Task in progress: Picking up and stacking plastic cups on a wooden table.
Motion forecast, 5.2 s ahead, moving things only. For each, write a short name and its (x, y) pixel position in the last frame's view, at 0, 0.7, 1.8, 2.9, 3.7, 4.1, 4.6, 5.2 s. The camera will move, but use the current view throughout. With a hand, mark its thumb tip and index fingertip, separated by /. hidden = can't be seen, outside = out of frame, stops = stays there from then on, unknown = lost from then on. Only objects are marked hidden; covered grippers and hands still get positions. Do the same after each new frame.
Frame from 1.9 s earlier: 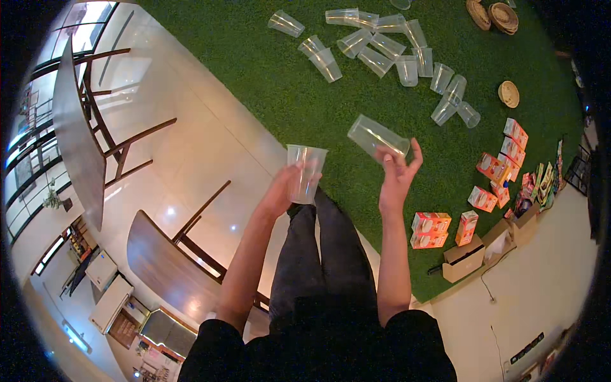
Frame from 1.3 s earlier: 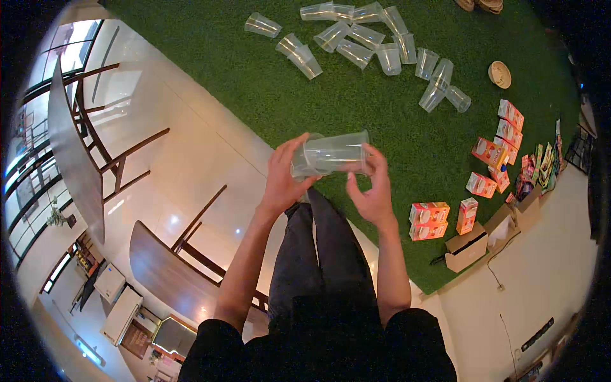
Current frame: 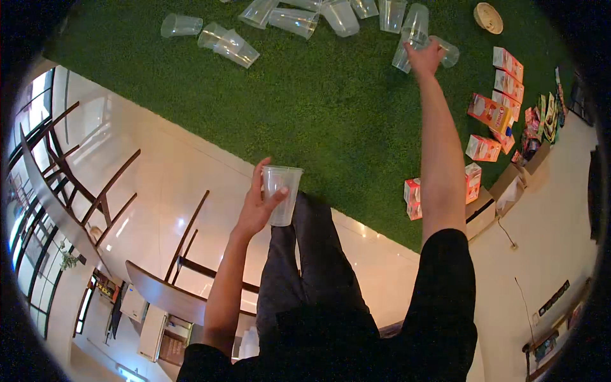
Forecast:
clear plastic cup: (281, 198) (277, 247) (262, 373) (256, 345) hidden hidden hidden hidden
clear plastic cup: (282, 191) (275, 242) (261, 374) (255, 346) hidden hidden hidden hidden
clear plastic cup: (406, 55) (311, 185) (248, 278) (241, 375) (256, 356) (257, 351) (255, 353) hidden
left hand: (288, 189)/(267, 158) (272, 239)/(253, 212) (265, 374)/(258, 373) (257, 341)/(253, 350) (257, 335)/(252, 343) (258, 335)/(253, 342) (263, 343)/(252, 348) (204, 310)/(179, 297)
right hand: (403, 40)/(428, 39) (316, 182)/(325, 161) (249, 270)/(229, 261) (245, 359)/(233, 365) (258, 350)/(247, 355) (257, 344)/(246, 351) (285, 156)/(282, 134) (344, 174)/(359, 149)

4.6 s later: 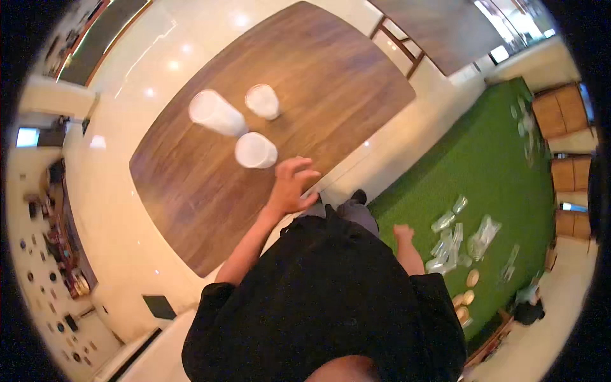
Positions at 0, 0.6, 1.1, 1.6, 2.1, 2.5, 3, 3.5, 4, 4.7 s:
clear plastic cup: (459, 204) (459, 204) (459, 204) (459, 204) (457, 201) (455, 205) (453, 211) (454, 213) (450, 202) (426, 165)
clear plastic cup: (447, 219) (447, 219) (447, 219) (447, 219) (447, 219) (447, 219) (442, 220) (441, 218) (438, 207) (415, 173)
clear plastic cup: (440, 224) (440, 224) (440, 224) (440, 224) (440, 224) (440, 224) (439, 222) (438, 221) (435, 211) (411, 183)
small clear plastic cup: (430, 256) (430, 256) (430, 256) (430, 256) (430, 255) (430, 254) (429, 250) (426, 250) (419, 237) (398, 216)
small clear plastic cup: (427, 257) (427, 257) (427, 257) (427, 257) (428, 256) (428, 255) (427, 250) (424, 250) (417, 238) (395, 218)
clear plastic cup: (436, 239) (436, 239) (436, 239) (436, 239) (436, 239) (436, 239) (436, 239) (434, 234) (432, 231) (414, 201)
clear plastic cup: (441, 245) (441, 245) (441, 245) (441, 245) (441, 245) (438, 244) (438, 240) (435, 241) (432, 239) (415, 205)
left hand: (309, 190)/(307, 174) (396, 175)/(406, 158) (429, 176)/(436, 171) (442, 173)/(447, 171) (444, 193)/(451, 186) (433, 206)/(439, 207) (430, 214)/(434, 215) (436, 214)/(436, 212) (435, 197)/(431, 195) (406, 164)/(401, 162)
right hand: (383, 221)/(390, 221) (370, 252)/(377, 259) (399, 239)/(405, 246) (406, 247)/(410, 259) (421, 247)/(433, 257) (421, 242)/(431, 251) (418, 240)/(431, 246) (422, 242)/(432, 244) (421, 238)/(426, 241) (404, 210)/(407, 210)

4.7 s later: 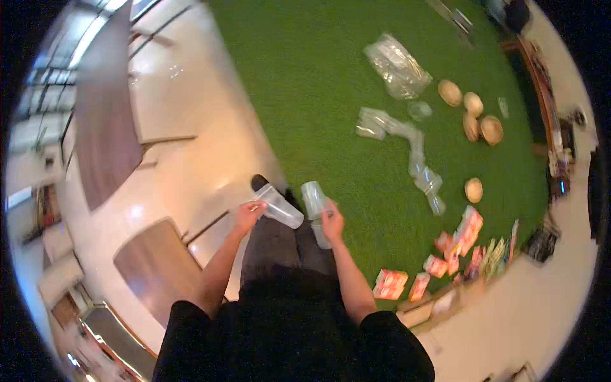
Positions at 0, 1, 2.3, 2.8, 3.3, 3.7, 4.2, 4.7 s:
clear plastic cup: (262, 202) (256, 329) (225, 321) (226, 320) stops
clear plastic cup: (275, 203) (260, 313) (223, 302) stops
clear plastic cup: (285, 212) (269, 305) (224, 293) stops
small clear plastic cup: (322, 233) hidden (199, 281) (198, 282) (203, 283) (207, 273) (205, 277) (202, 284)
small clear plastic cup: (323, 237) hidden (201, 277) (201, 279) (207, 279) (211, 270) (208, 274) (204, 280)
clear plastic cup: (313, 201) (229, 262) (196, 306) stops
clear plastic cup: (319, 199) (224, 260) (182, 303) stops
left hand: (264, 204)/(263, 203) (266, 313)/(267, 309) (231, 304)/(232, 304) (232, 304)/(230, 304) (234, 302)/(232, 302) (241, 301)/(236, 314) (248, 306)/(244, 320) (245, 305)/(242, 314)
right hand: (323, 210)/(326, 200) (245, 243)/(243, 238) (200, 284)/(177, 287) (201, 281)/(182, 280) (212, 278)/(189, 279) (221, 267)/(199, 270) (217, 271)/(196, 272) (213, 279)/(193, 276)

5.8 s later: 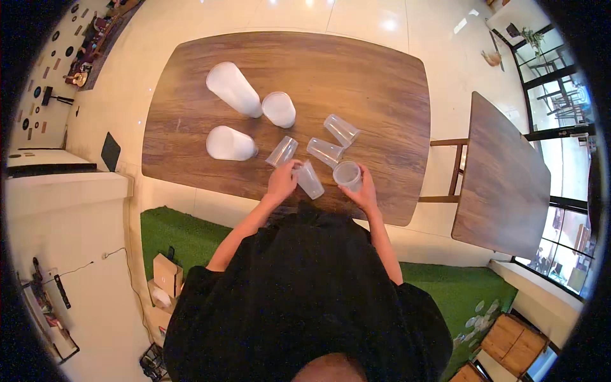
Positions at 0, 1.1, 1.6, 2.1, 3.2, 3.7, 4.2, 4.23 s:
clear plastic cup: (306, 177) (277, 184) hidden hidden hidden hidden (276, 190) (275, 190)
clear plastic cup: (310, 183) hidden hidden hidden hidden hidden (278, 195) (277, 195)
small clear plastic cup: (347, 175) (309, 174) (290, 192) (301, 170) (295, 112) (291, 112) hidden hidden
small clear plastic cup: (347, 178) (304, 179) (285, 195) (283, 181) (279, 180) (285, 170) (285, 102) (284, 103)
left hand: (297, 174)/(300, 164) (312, 197)/(301, 159) (284, 214)/(294, 173) (284, 201)/(292, 163) (282, 196)/(284, 161) (290, 190)/(283, 153) (289, 181)/(287, 166) (289, 181)/(287, 166)
right hand: (342, 186)/(358, 165) (308, 186)/(312, 159) (296, 198)/(299, 178) (299, 182)/(303, 158) (300, 127)/(298, 92) (290, 178)/(293, 150) (286, 117)/(298, 85) (286, 117)/(296, 85)

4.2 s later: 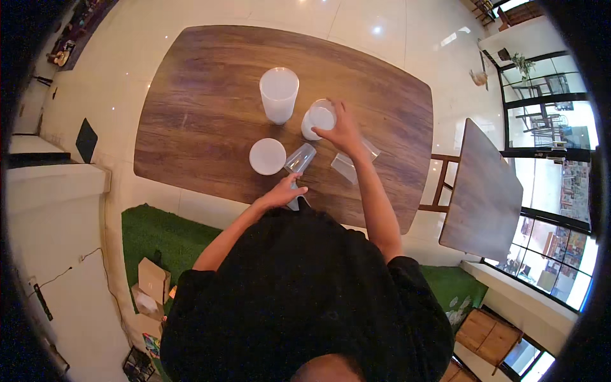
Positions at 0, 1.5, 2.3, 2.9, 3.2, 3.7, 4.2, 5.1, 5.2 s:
clear plastic cup: (300, 159) (311, 170) (341, 166) (342, 143) (280, 148) (271, 157) stops
clear plastic cup: (292, 199) (289, 195) (289, 195) (289, 195) (289, 195) (289, 195) (289, 195) (311, 181) (313, 181)
clear plastic cup: (293, 203) (292, 199) (292, 199) (292, 199) (292, 199) (292, 199) (292, 199) (307, 189) (308, 190)
left hand: (306, 191)/(300, 174) (299, 180)/(304, 176) (275, 172)/(276, 160) (262, 175)/(234, 138) (271, 171)/(246, 142) (278, 169)/(254, 139) (282, 168)/(262, 134) (314, 193)/(309, 168) (317, 192)/(313, 169)
right hand: (316, 129)/(331, 99) (337, 179)/(343, 162) (324, 176)/(342, 145) (318, 156)/(341, 123) (273, 166)/(284, 121) (271, 169)/(274, 126) (272, 169)/(265, 130) (321, 182)/(324, 176) (324, 183)/(325, 177)

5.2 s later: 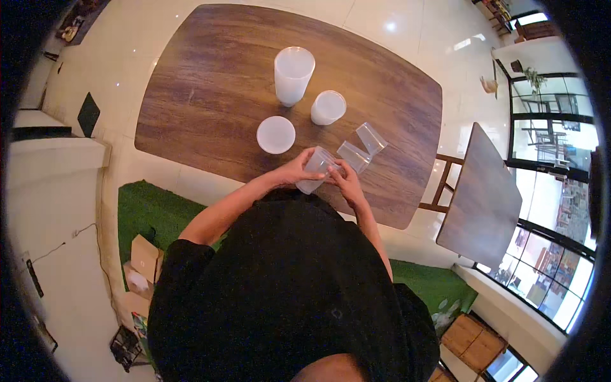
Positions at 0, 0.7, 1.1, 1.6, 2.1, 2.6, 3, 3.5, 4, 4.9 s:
clear plastic cup: (318, 166) (298, 166) (300, 116) (286, 128) (280, 133) (281, 132) hidden hidden hidden hidden
clear plastic cup: (312, 175) (284, 179) (242, 149) (244, 142) (242, 132) (246, 133) (275, 125) (286, 133) stops
left hand: (321, 178)/(318, 155) (293, 178)/(305, 167) (241, 159)/(259, 131) (243, 149)/(260, 124) (234, 132)/(254, 110) (241, 132)/(258, 112) (275, 151)/(273, 96) (280, 158)/(280, 111) (281, 156)/(282, 115) (281, 159)/(282, 116)
right hand: (329, 169)/(330, 164) (323, 169)/(319, 166) (317, 136)/(315, 129) (297, 150)/(291, 141) (283, 151)/(286, 123) (282, 150)/(288, 115) (277, 160)/(298, 97) (287, 154)/(304, 112) (282, 155)/(291, 118) (364, 166)/(363, 165)

